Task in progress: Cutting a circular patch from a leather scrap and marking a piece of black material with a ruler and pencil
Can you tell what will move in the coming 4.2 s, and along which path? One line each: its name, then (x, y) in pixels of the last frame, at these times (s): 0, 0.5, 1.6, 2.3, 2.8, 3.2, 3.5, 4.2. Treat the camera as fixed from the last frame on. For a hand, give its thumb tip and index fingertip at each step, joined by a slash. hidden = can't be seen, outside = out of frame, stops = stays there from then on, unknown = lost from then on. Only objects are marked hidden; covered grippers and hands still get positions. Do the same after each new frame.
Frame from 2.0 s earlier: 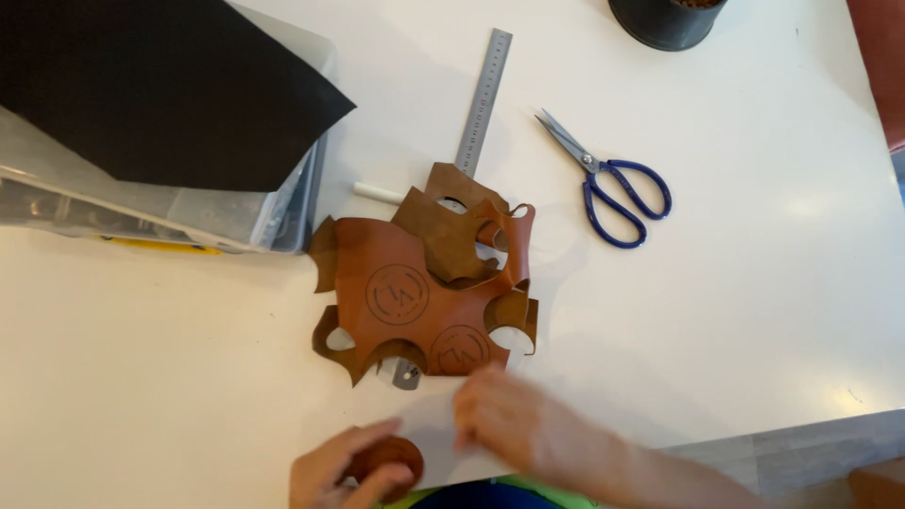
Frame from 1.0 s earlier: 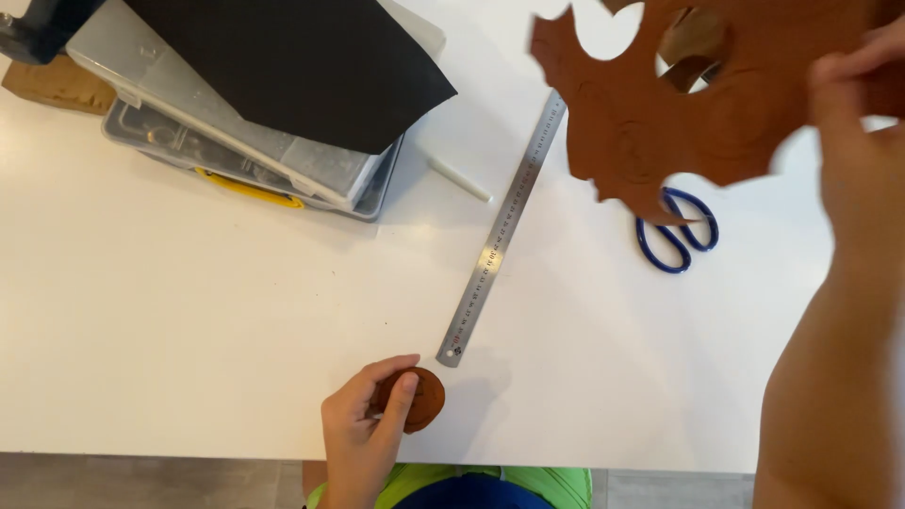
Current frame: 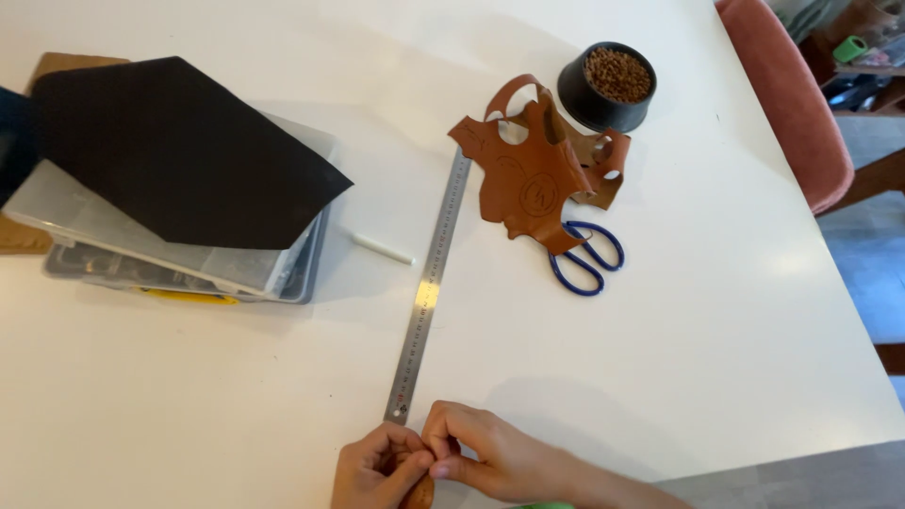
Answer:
round brown leather patch: (416, 485) hidden (279, 392) stops
black material piece: (187, 153) (187, 153) (442, 312) (462, 405) (478, 406) (410, 411) (392, 418) (366, 420)
steel ruler: (431, 277) (436, 259) (465, 241) stops
left hand: (431, 453)/(422, 458) (327, 368)/(299, 356) (566, 486)/(560, 461) (531, 457)/(500, 376) (427, 438)/(382, 381) (378, 446)/(354, 419) (358, 460)/(334, 422) (350, 457)/(337, 421)
right hand: (429, 462)/(451, 459) (457, 327)/(450, 286) (533, 343)/(531, 333) (551, 402)/(559, 406) (632, 359)/(592, 356) (428, 481)/(405, 414) (379, 470)/(360, 414) (379, 461)/(343, 408)

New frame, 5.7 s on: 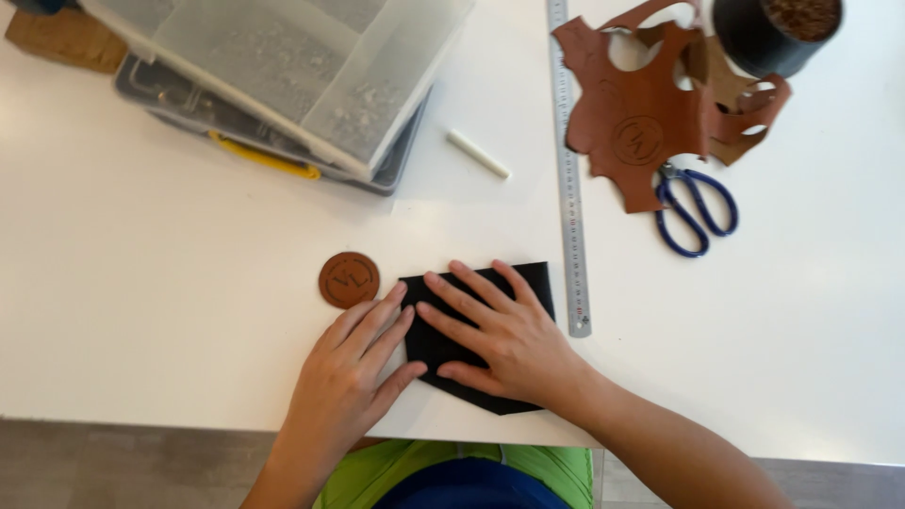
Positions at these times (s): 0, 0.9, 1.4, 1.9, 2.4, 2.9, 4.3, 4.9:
white marking pencil: (478, 154) (478, 154) (478, 154) (478, 154) (471, 149) (600, 260) (602, 259) (608, 259)
left hand: (428, 361)/(413, 310) (450, 349)/(418, 321) (521, 362)/(536, 305) (552, 368)/(533, 315) (549, 364)/(552, 291) stops
right hand: (435, 370)/(417, 305) (507, 337)/(520, 281) (539, 324)/(542, 293) (572, 307)/(548, 276) (480, 155)/(485, 158) (603, 254)/(588, 245) (586, 253)/(577, 255) (583, 253)/(574, 254)

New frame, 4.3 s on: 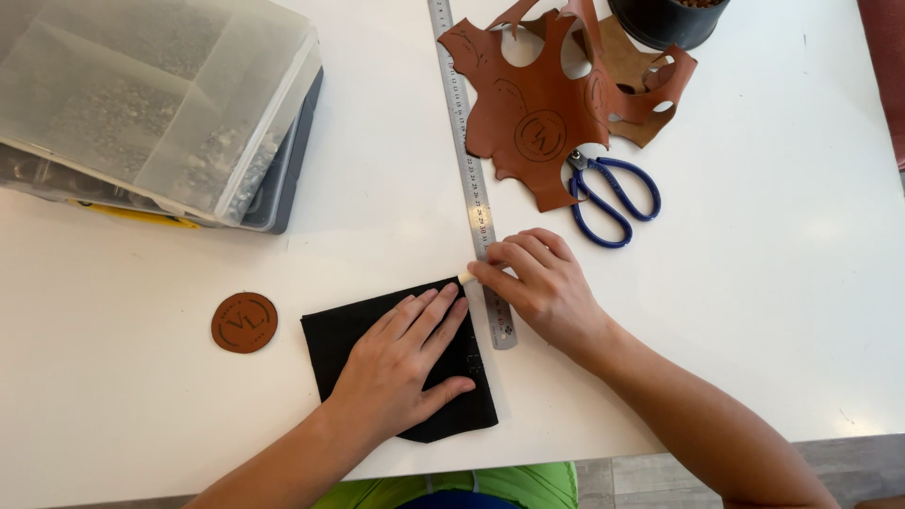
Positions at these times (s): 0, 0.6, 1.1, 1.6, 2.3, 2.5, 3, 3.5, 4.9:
round brown leather patch: (245, 322) (245, 322) (245, 322) (245, 322) (245, 322) (245, 322) (245, 322) (243, 318) (388, 362)
black material piece: (397, 358) (397, 357) (398, 358) (400, 361) (398, 392) (439, 366) (486, 349) (428, 417) (387, 382)
white marking pencil: (478, 273) (479, 273) (479, 272) (554, 232) (595, 305) stops
left hand: (476, 379)/(465, 301) (475, 380)/(464, 301) (474, 380)/(465, 301) (476, 382)/(462, 298) (372, 292)/(476, 249) (337, 244)/(488, 252) (279, 357)/(210, 314) (261, 331)/(201, 304) (412, 390)/(372, 338)
right hand: (489, 262)/(478, 265) (488, 261)/(477, 264) (489, 261)/(476, 263) (538, 227)/(541, 223) outside/(516, 456) (473, 443)/(512, 342) (523, 396)/(531, 357) (498, 491)/(486, 397) (484, 392)/(502, 331)

